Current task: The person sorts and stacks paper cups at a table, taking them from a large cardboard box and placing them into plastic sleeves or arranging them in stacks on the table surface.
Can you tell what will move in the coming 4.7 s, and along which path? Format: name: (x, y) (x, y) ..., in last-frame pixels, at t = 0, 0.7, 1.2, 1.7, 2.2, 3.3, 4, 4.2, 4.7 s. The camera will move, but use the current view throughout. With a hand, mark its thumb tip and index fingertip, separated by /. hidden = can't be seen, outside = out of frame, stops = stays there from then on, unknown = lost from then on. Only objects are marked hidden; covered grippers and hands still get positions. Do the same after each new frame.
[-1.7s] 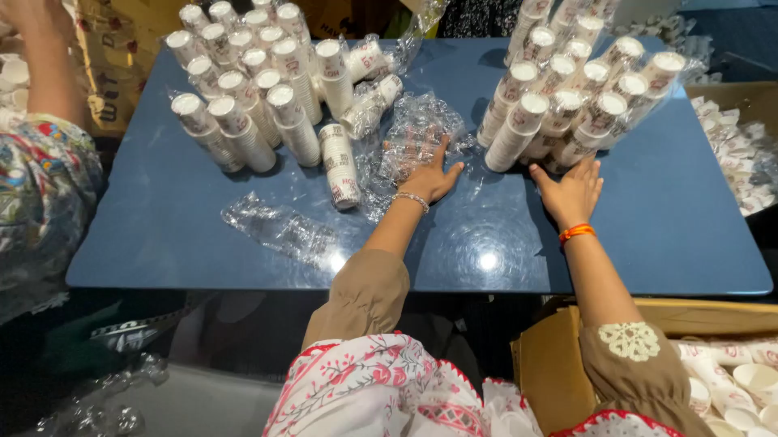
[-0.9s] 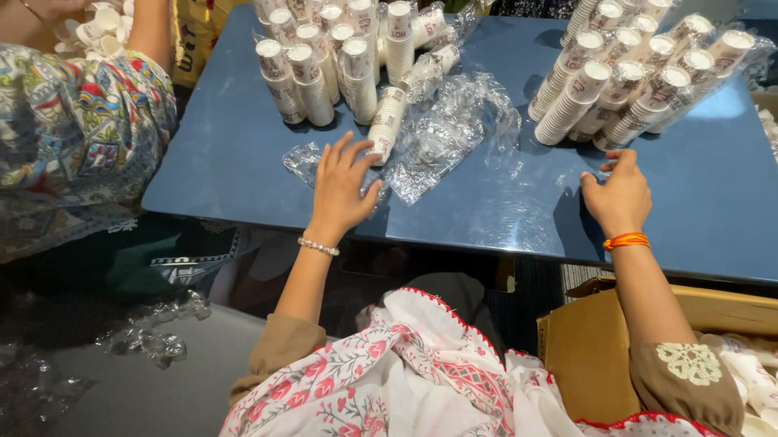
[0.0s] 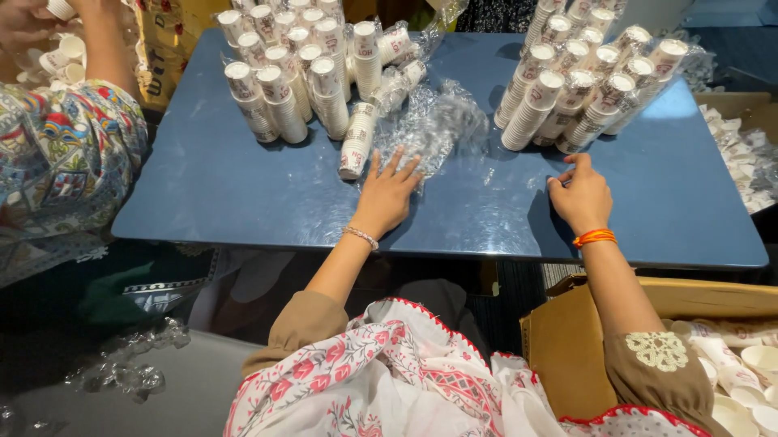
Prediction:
clear plastic sleeve: (411, 152) (471, 176) stops
heap of clear plastic sleeves: (435, 124) (419, 134) stops
stack of white paper cups: hidden hidden hidden hidden (667, 313) (505, 192) (479, 189) (479, 188) (502, 185)
white paper cup: hidden hidden hidden hidden hidden (548, 158) (486, 181) (482, 182) hidden
left hand: (403, 191)/(421, 174) (551, 234)/(563, 196) (549, 249)/(564, 221) (549, 248)/(566, 223) (529, 232)/(537, 209) (497, 204)/(498, 183) (487, 201)/(484, 169) (483, 201)/(476, 178) (595, 212)/(594, 180)
right hand: (552, 178)/(570, 160) (607, 353)/(599, 304) (567, 344)/(566, 323) (558, 342)/(562, 323) (645, 320)/(664, 299) (547, 150)/(564, 139) (479, 192)/(496, 179) (479, 195)/(490, 176) (739, 327)/(753, 316)

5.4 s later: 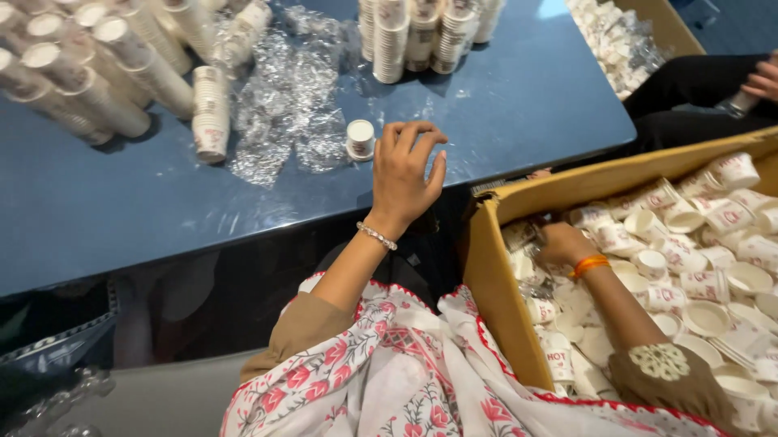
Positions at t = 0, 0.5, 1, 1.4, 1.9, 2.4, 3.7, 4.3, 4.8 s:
white paper cup: hidden (598, 211) (387, 104) (361, 93) (353, 137) hidden hidden hidden hidden
white paper cup: hidden hidden hidden (309, 115) (309, 115) (299, 96) (311, 140) hidden hidden
left hand: (440, 153)/(441, 140) (359, 150)/(348, 130) (379, 159)/(362, 126) (367, 156)/(344, 122) (364, 158)/(349, 121) (368, 157)/(351, 132) (368, 159)/(346, 120) (486, 164)/(482, 122) (590, 226)/(594, 184)
right hand: (541, 260)/(549, 244) (573, 235)/(590, 209) (376, 111)/(388, 91) (359, 110)/(381, 74) (353, 150)/(356, 128) (371, 148)/(331, 105) (350, 154)/(356, 126) (614, 211)/(629, 202) (560, 255)/(576, 234)

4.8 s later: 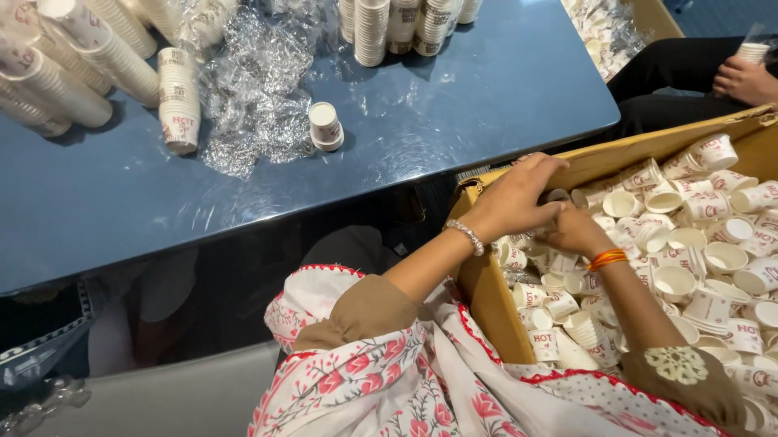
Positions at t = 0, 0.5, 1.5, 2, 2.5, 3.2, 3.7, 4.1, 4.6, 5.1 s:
stack of white paper cups: (325, 126) (325, 126) (325, 126) (325, 126) (325, 126) (333, 140) (337, 122) (331, 113) (334, 110) (337, 112)
white paper cup: hidden hidden hidden (421, 132) (312, 102) hidden hidden hidden hidden hidden
white paper cup: hidden hidden (560, 216) (508, 141) (378, 100) (328, 131) hidden hidden hidden hidden
left hand: (563, 208)/(564, 164) (557, 206)/(563, 169) (557, 210)/(564, 172) (454, 139)/(413, 74) (332, 122)/(300, 88) (352, 144)/(320, 104) (359, 142)/(302, 90) (353, 136)/(301, 87) stops
right hand: (535, 239)/(548, 216) (540, 248)/(539, 220) (537, 228)/(543, 220) (503, 126)/(507, 108) (355, 109)/(377, 80) (333, 135)/(315, 108) (580, 200)/(573, 177) (501, 266)/(495, 231) (607, 228)/(604, 218) (567, 226)/(577, 214)

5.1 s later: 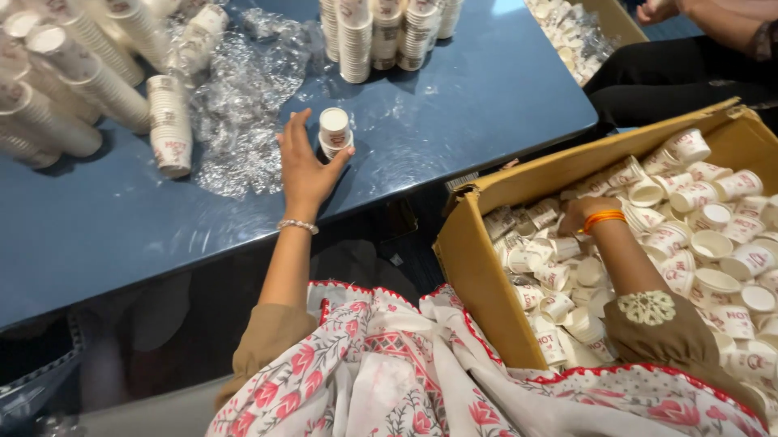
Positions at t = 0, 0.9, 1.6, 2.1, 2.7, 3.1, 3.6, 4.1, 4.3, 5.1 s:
nested white paper cups: hidden (370, 129) (338, 120) (324, 121) hidden hidden hidden hidden hidden hidden
white paper cup: hidden hidden hidden hidden (398, 136) (384, 132) (367, 107) (337, 129) (335, 129) hidden
left hand: (354, 152)/(306, 112) (351, 156)/(326, 124) (355, 161)/(334, 126) (357, 161)/(333, 131) (358, 161)/(331, 130) (358, 161)/(333, 130) (359, 166)/(336, 130) (363, 171)/(339, 133) (361, 170)/(338, 133) (575, 235)/(584, 201)
right hand: (564, 233)/(574, 220) (370, 150)/(366, 111) (363, 132)/(330, 110) (348, 138)/(321, 122) (379, 115)/(399, 98) (387, 144)/(389, 116) (367, 123)/(375, 88) (348, 144)/(344, 124) (351, 146)/(345, 126) (637, 258)/(661, 231)

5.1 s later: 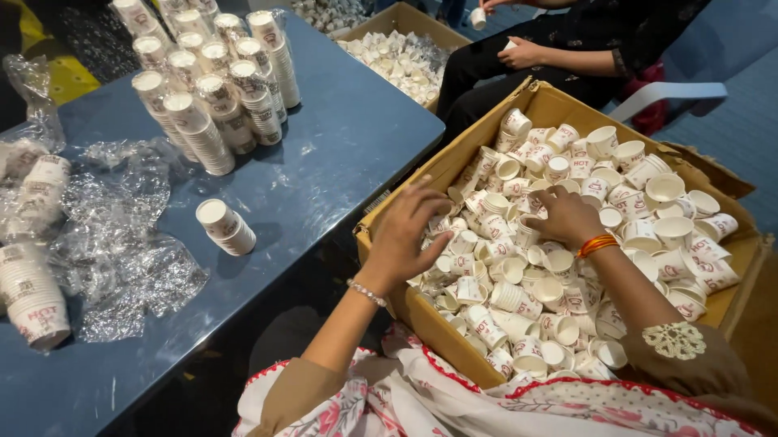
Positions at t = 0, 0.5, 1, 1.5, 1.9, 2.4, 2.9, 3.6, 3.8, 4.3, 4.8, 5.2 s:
stack of white paper cups: (226, 227) (226, 227) (226, 227) (226, 227) (226, 227) (226, 227) (226, 227) (236, 215) (241, 224) (244, 216) (239, 225) (243, 225)
white paper cup: hidden hidden hidden (435, 214) (414, 197) (245, 174) (180, 185) (226, 209) hidden hidden hidden hidden
nested white paper cups: hidden hidden hidden (534, 216) (451, 199) (289, 177) (300, 204) (287, 195) (253, 193) (243, 199) hidden hidden
white paper cup: hidden hidden hidden hidden (424, 160) (262, 139) (274, 172) (269, 174) (269, 176) (271, 180) (282, 169) (223, 176)
left hand: (451, 232)/(445, 202) (453, 250)/(448, 214) (452, 246)/(446, 210) (446, 231)/(437, 197) (405, 182)/(407, 171) (258, 165)/(244, 156) (189, 177)/(176, 182) (253, 211)/(205, 193) (260, 218)/(222, 201) (261, 232)/(223, 206) (261, 234)/(234, 211) (260, 232)/(238, 208)
right hand: (526, 223)/(534, 193) (538, 229)/(525, 193) (550, 231)/(518, 222) (549, 217)/(519, 212) (448, 202)/(417, 184) (284, 181)/(257, 155) (270, 174)/(265, 167) (281, 209)/(289, 172) (249, 200)/(244, 175) (269, 184)/(257, 177) (296, 179)/(274, 158) (222, 200)/(205, 158)

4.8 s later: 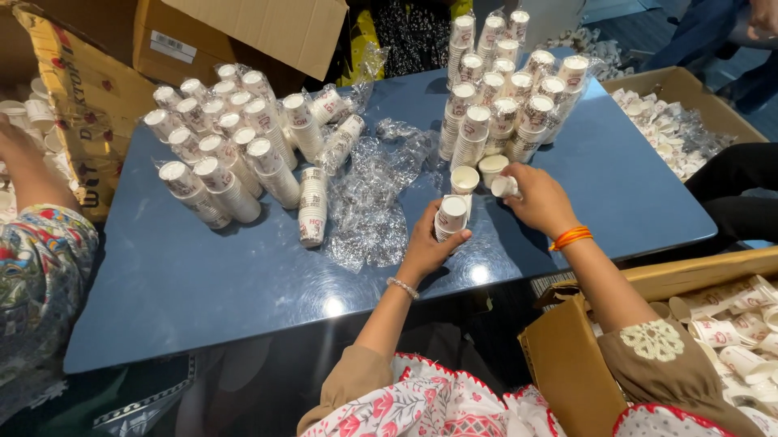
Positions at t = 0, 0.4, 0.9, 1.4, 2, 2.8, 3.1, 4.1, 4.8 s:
white paper cup: (506, 187) (480, 178) (456, 210) hidden hidden hidden hidden hidden hidden
white paper cup: (464, 180) (464, 180) (457, 178) (476, 183) (459, 201) hidden hidden hidden hidden
white paper cup: (492, 168) hidden hidden hidden hidden (468, 172) (449, 197) hidden hidden
white paper cup: hidden hidden hidden (535, 183) (535, 183) (535, 183) (535, 183) (517, 206) (519, 196)
left hand: (473, 236)/(456, 206) (472, 234)/(460, 205) (472, 238)/(459, 206) (467, 236)/(456, 211) (475, 243)/(466, 211) (463, 234)/(447, 207) (465, 232)/(449, 203) (463, 232)/(434, 186) (467, 226)/(440, 189)
right hand: (514, 200)/(506, 174) (470, 197)/(474, 158) (470, 193)/(451, 177) (486, 196)/(473, 188) (455, 222)/(444, 192) (463, 181)/(469, 152) (456, 202)/(456, 183) (516, 212)/(512, 196) (453, 226)/(442, 196)

